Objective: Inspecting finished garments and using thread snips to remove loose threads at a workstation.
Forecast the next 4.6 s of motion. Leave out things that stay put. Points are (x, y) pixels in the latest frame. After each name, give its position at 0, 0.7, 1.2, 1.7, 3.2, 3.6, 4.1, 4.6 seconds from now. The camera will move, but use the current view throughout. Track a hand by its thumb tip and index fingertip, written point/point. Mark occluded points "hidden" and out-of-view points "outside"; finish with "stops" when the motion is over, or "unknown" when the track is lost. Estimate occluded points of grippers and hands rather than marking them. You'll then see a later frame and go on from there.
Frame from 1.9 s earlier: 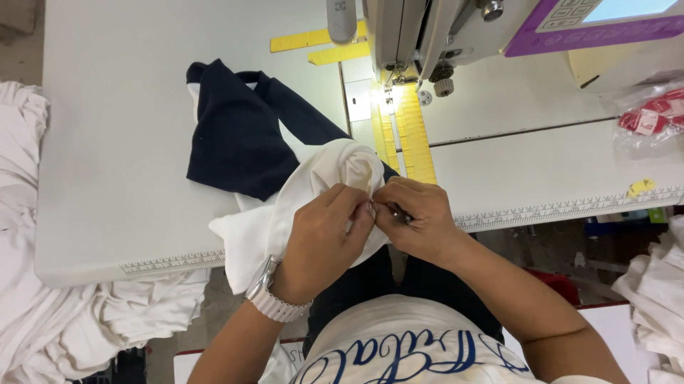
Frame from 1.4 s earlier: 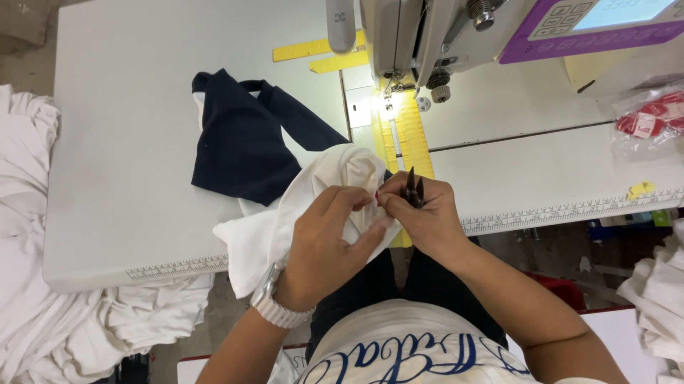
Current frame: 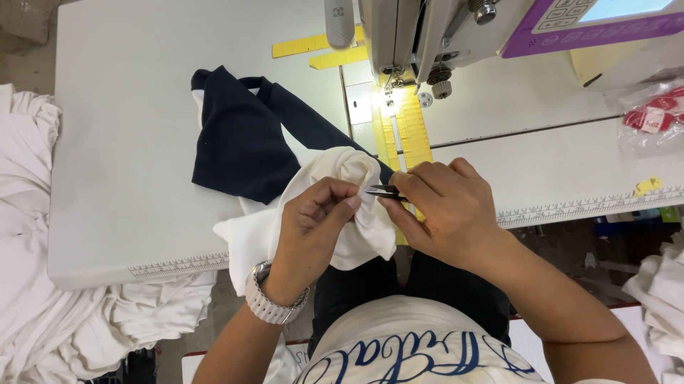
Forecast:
left hand: (354, 196)/(363, 194) (358, 201)/(367, 201) (359, 202)/(368, 200) (361, 202)/(366, 196) (365, 204)/(369, 199) (363, 203)/(368, 197) (364, 206)/(371, 201) (372, 210)/(378, 209)

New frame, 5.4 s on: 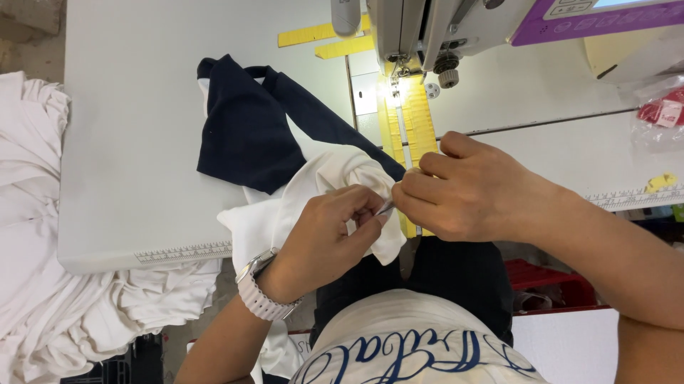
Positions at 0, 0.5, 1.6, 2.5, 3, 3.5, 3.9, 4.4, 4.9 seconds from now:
white and navy garment: (296, 167) (297, 167) (301, 170) (289, 173) (218, 159) (264, 150) (289, 136) (272, 97) (275, 96)
black thread snips: (387, 207) (396, 214) (423, 211) (392, 179) outside (331, 29) (401, 149) (381, 110) (386, 115)
left hand: (383, 215)/(374, 225) (384, 220)/(382, 220) (383, 205)/(386, 204) (316, 184)/(319, 178) outside (217, 57)/(221, 61) (338, 133)/(325, 121) (348, 106)/(347, 81) (340, 114)/(343, 105)
right hand: (402, 181)/(412, 191) (400, 214)/(413, 205) (397, 200)/(392, 206) (342, 173)/(343, 151) outside (277, 53)/(280, 54) (377, 145)/(381, 121) (359, 109)/(356, 121) (361, 111)/(360, 127)

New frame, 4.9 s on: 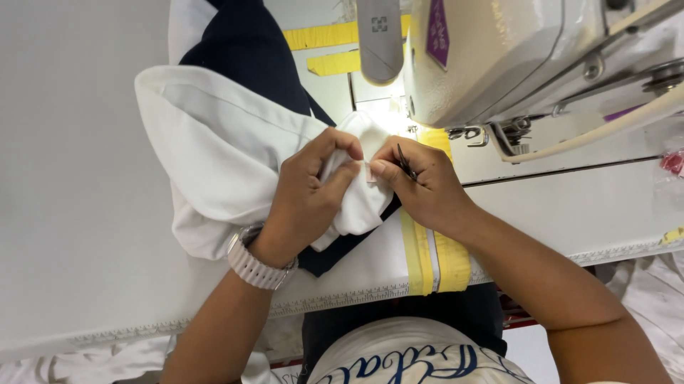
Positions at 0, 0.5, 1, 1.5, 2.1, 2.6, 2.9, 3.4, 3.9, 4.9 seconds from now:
white and navy garment: (262, 139) (245, 134) (243, 133) (244, 134) (249, 133) (253, 133) (256, 135) (255, 138) (254, 138) (253, 132)
black thread snips: (405, 163) (410, 166) (390, 201) (394, 206) (394, 208) (396, 211) (408, 179) (408, 175) (412, 180) (390, 205)
left hand: (352, 165)/(357, 158) (338, 156)/(340, 146) (345, 157)/(344, 145) (347, 162)/(351, 153) (346, 167)/(347, 154) (352, 174)/(356, 162) (357, 170)/(360, 158) (365, 176)/(360, 158) (351, 170)/(348, 160) (344, 167)/(349, 157)
right hand: (374, 157)/(371, 174) (397, 177)/(382, 191) (374, 176)/(365, 209) (371, 178)/(367, 212) (370, 181)/(372, 214) (369, 179)/(379, 215) (374, 168)/(373, 166) (377, 169)/(375, 179) (378, 170)/(382, 180) (373, 178)/(362, 209)

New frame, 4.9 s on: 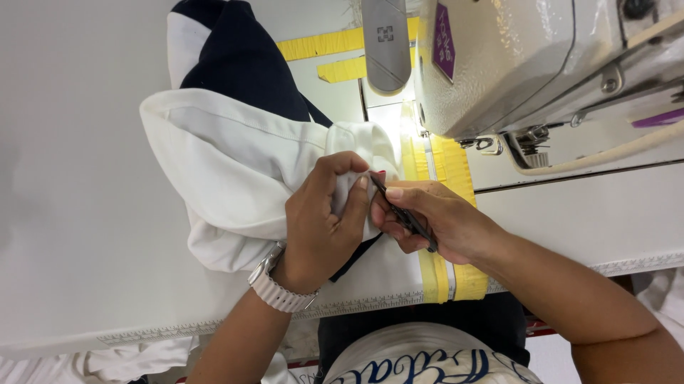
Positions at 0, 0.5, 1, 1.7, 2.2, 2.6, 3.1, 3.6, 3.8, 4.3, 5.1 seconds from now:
black thread snips: (405, 214) (409, 219) (406, 213) (407, 214) (408, 215) (413, 219) (421, 212) (429, 204) (407, 210) (413, 226) (409, 217)
left hand: (357, 178)/(361, 168) (362, 184)/(367, 171) (373, 187)/(383, 178) (355, 175)/(347, 157) (357, 177)/(350, 160) (362, 186)/(363, 170) (363, 187)/(362, 167) (385, 191)/(376, 163) (368, 190)/(375, 182) (365, 173)/(349, 163) (357, 173)/(341, 166)
right hand: (388, 187)/(377, 218) (384, 188)/(385, 221) (395, 199)/(390, 206) (398, 189)/(389, 207) (389, 187)/(379, 221) (388, 191)/(385, 225) (394, 187)/(394, 210) (396, 191)/(395, 202) (400, 199)/(402, 207) (399, 199)/(378, 227) (389, 186)/(379, 219)

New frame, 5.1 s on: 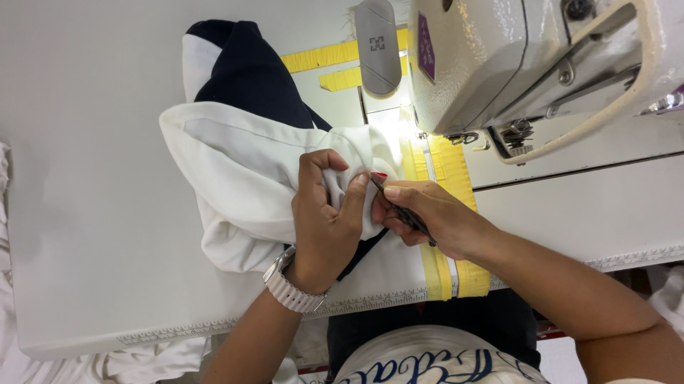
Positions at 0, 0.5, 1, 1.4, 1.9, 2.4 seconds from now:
white and navy garment: (273, 149) (273, 150) (269, 207) outside outside outside
black thread snips: (407, 214) (416, 218) (517, 225) (448, 378) hidden hidden
left hand: (355, 173)/(339, 167) (356, 177)/(342, 168) (265, 263)/(243, 256) outside unknown
right hand: (386, 186)/(378, 218) (385, 191)/(383, 211) (485, 228)/(485, 229) outside outside outside

